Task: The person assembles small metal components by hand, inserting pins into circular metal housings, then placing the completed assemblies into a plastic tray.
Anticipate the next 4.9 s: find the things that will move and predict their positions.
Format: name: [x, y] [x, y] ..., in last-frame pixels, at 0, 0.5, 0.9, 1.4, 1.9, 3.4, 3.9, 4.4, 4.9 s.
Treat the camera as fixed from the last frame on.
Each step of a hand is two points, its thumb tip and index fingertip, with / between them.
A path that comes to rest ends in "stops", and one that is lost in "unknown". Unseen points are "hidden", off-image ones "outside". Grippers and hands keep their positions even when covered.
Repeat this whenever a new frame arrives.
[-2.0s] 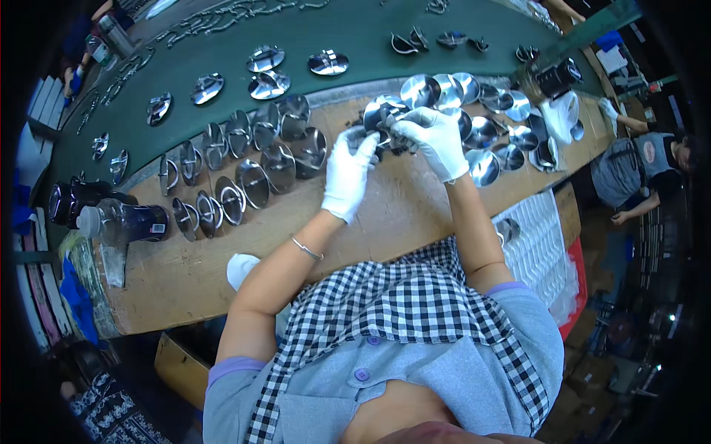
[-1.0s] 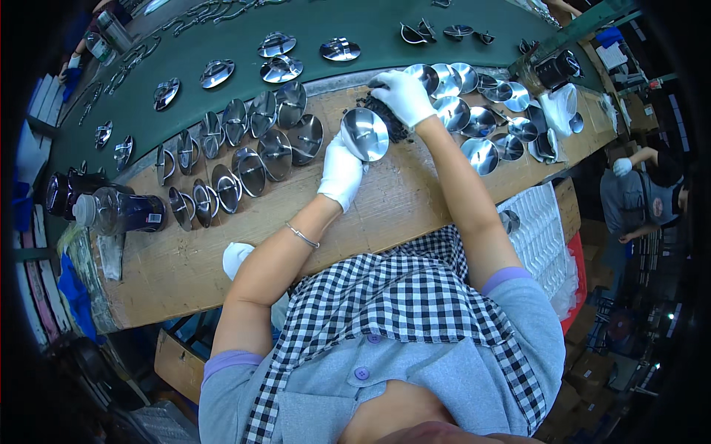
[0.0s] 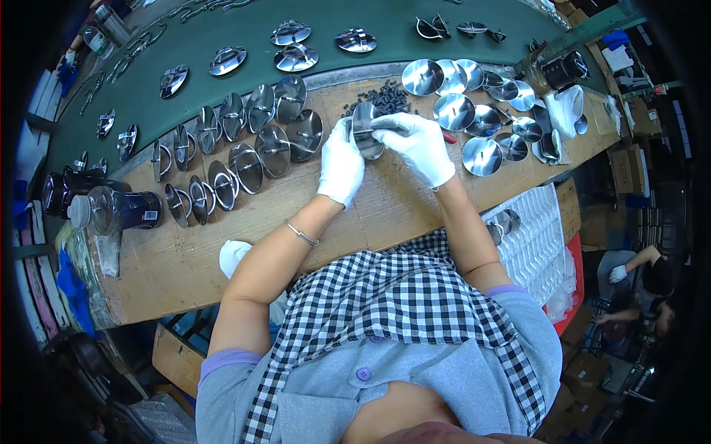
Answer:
round steel lid with handle: [368, 130] [367, 130] [363, 127] [392, 23] [451, 29] stops
round steel lid with handle: [355, 42] [355, 42] [355, 42] [355, 42] [370, 97] [364, 135] stops
left hand: [356, 129]/[366, 121] [363, 126]/[370, 117] [357, 123]/[367, 126] [370, 127]/[377, 126] [359, 112]/[364, 109] [353, 124]/[367, 118] [344, 116]/[368, 119] [352, 123]/[359, 118] [341, 123]/[349, 110]
right hand: [383, 136]/[376, 125] [397, 103]/[393, 93] [376, 107]/[378, 112] [388, 27]/[390, 28] [384, 96]/[382, 96] [387, 132]/[382, 123] [383, 136]/[377, 125] [376, 143]/[369, 128] [375, 128]/[378, 131]

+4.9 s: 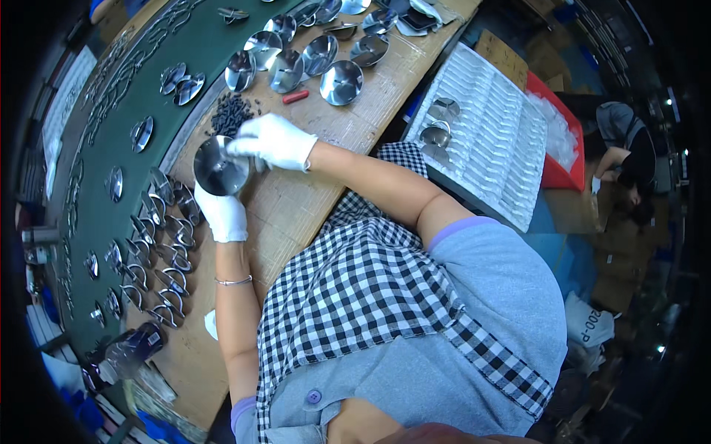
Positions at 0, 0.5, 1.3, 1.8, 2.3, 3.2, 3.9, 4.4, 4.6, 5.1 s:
round steel lid with handle: [221, 165] [204, 44] outside stops
round steel lid with handle: [189, 89] [189, 89] [189, 89] [189, 89] [189, 89] [186, 74] [249, 133] [246, 156] [248, 153] [235, 162]
white ribbed plastic tray: [483, 133] [483, 133] [482, 132] [489, 143] [459, 142] stops
left hand: [214, 165]/[214, 149] [233, 156]/[241, 146] [225, 160]/[232, 150] [227, 162]/[234, 153] [229, 160]/[237, 150] [226, 151]/[225, 141] [217, 151]/[229, 145] [234, 159]/[235, 144] [235, 157]/[239, 141] [225, 161]/[228, 149]
right hand: [233, 149]/[242, 146] [218, 39]/[216, 44] [439, 189]/[456, 172] [470, 201]/[479, 188] [442, 93]/[442, 83] [189, 82]/[196, 72] [255, 125]/[256, 122] [236, 92]/[238, 86] [238, 88]/[242, 84] [229, 96]/[232, 86]

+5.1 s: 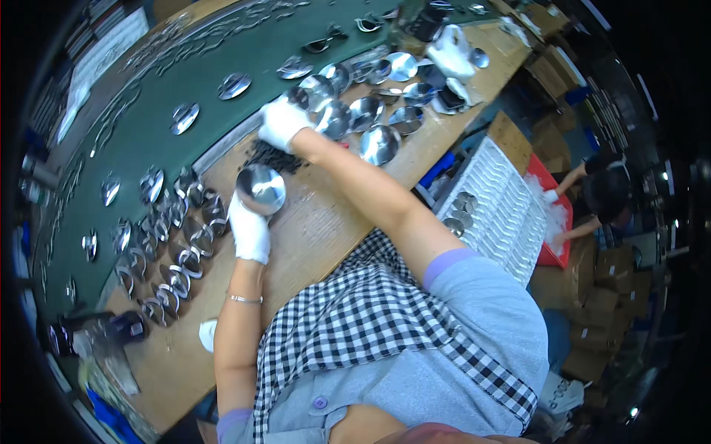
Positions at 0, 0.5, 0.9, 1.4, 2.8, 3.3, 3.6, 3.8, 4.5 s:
round steel lid with handle: [261, 189] [273, 186] [278, 191] [344, 174] [368, 151] stops
round steel lid with handle: [294, 69] [294, 69] [294, 69] [294, 69] [276, 178] [276, 193] [270, 192] stops
left hand: [254, 186]/[258, 175] [254, 183]/[269, 173] [264, 186]/[263, 172] [295, 189]/[297, 178] [263, 179]/[272, 178] [266, 186]/[268, 179] [258, 184]/[260, 176] [258, 185]/[260, 176] [261, 181]/[265, 173]
right hand: [269, 126]/[271, 117] [284, 187]/[277, 181] [283, 194]/[280, 183] [351, 168]/[353, 170] [298, 168]/[299, 162] [309, 142]/[311, 139] [310, 129]/[311, 128] [291, 157]/[293, 152] [287, 192]/[280, 178]

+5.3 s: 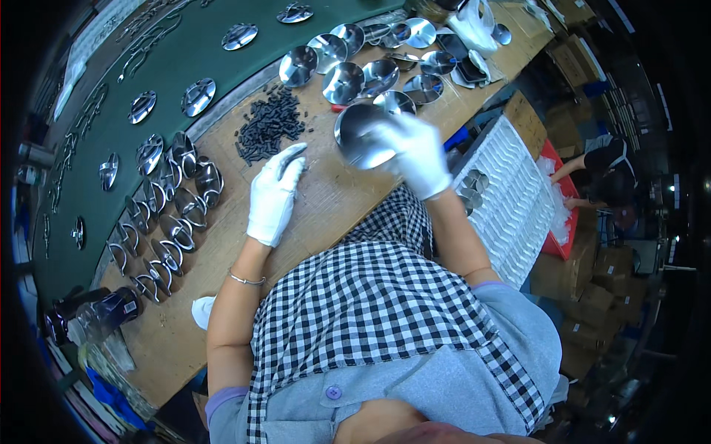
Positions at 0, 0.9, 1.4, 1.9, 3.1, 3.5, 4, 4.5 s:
round steel lid with handle: [366, 135] [348, 126] stops
round steel lid with handle: [294, 13] [294, 13] [288, 99] [291, 146] [262, 155] [260, 157] [263, 160] [320, 148]
left hand: [294, 164]/[297, 150] [290, 160]/[294, 152] [284, 147]/[274, 131] [267, 147]/[272, 143] [254, 153]/[259, 138] [255, 150]/[259, 139] [264, 157]/[269, 139] [271, 151]/[274, 140]
right hand: [385, 131]/[382, 132] [311, 3]/outside [298, 94]/[304, 89] [304, 134]/[307, 131] [283, 156]/[279, 147] [282, 156]/[277, 145] [286, 152]/[285, 131] [341, 131]/[346, 122]

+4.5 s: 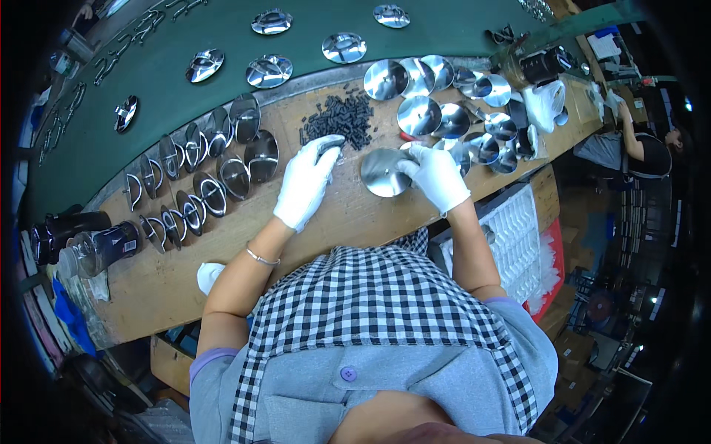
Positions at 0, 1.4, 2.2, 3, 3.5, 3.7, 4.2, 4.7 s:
round steel lid with handle: [386, 172] hidden [370, 179] stops
round steel lid with handle: [391, 16] [354, 162] [327, 155] [326, 155] [335, 162] [350, 176] [355, 219] [355, 219]
round steel lid with handle: [344, 47] [344, 47] [344, 47] [344, 47] [344, 47] [344, 47] [344, 47] [393, 19]
left hand: [337, 152]/[341, 140] [338, 147]/[338, 141] [324, 148]/[330, 133] [317, 149]/[326, 135] [331, 152]/[337, 136] [340, 162]/[350, 149] [325, 146]/[332, 132] [331, 149]/[336, 137]
right hand: [403, 159]/[409, 150] [372, 158]/[372, 157] [354, 85]/[351, 75] [346, 157]/[342, 145] [352, 164]/[348, 147] [365, 171]/[368, 158] [390, 163]/[396, 158] [402, 31]/[407, 30]

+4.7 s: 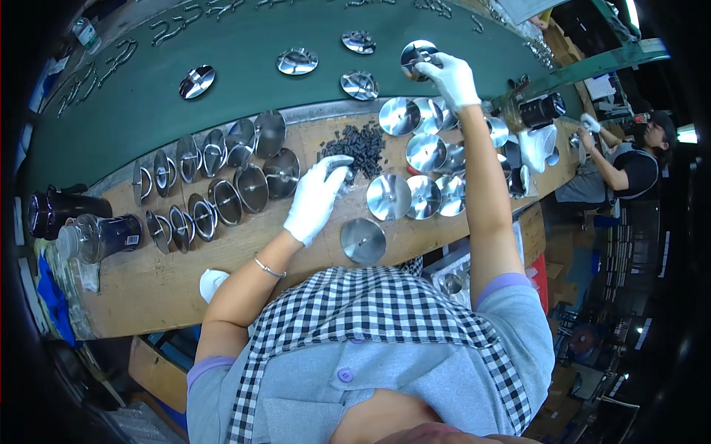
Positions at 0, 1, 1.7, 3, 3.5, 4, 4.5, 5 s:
round steel lid with handle: [419, 60] [363, 185] [340, 178] [340, 183] [349, 196] [335, 225] stops
round steel lid with handle: [360, 85] [360, 85] [360, 85] [360, 85] [360, 85] [410, 84] [351, 156] [374, 168]
left hand: [346, 172]/[350, 161] [355, 173]/[349, 160] [336, 166]/[345, 153] [334, 164]/[341, 155] [336, 162]/[341, 147] [342, 164]/[346, 151] [346, 156]/[341, 140] [341, 158]/[337, 149]
right hand: [420, 70]/[423, 69] [375, 179]/[377, 179] [367, 115]/[372, 113] [365, 168]/[362, 157] [362, 184]/[367, 181] [419, 76]/[427, 69] [365, 146]/[365, 147] [393, 157]/[393, 151]

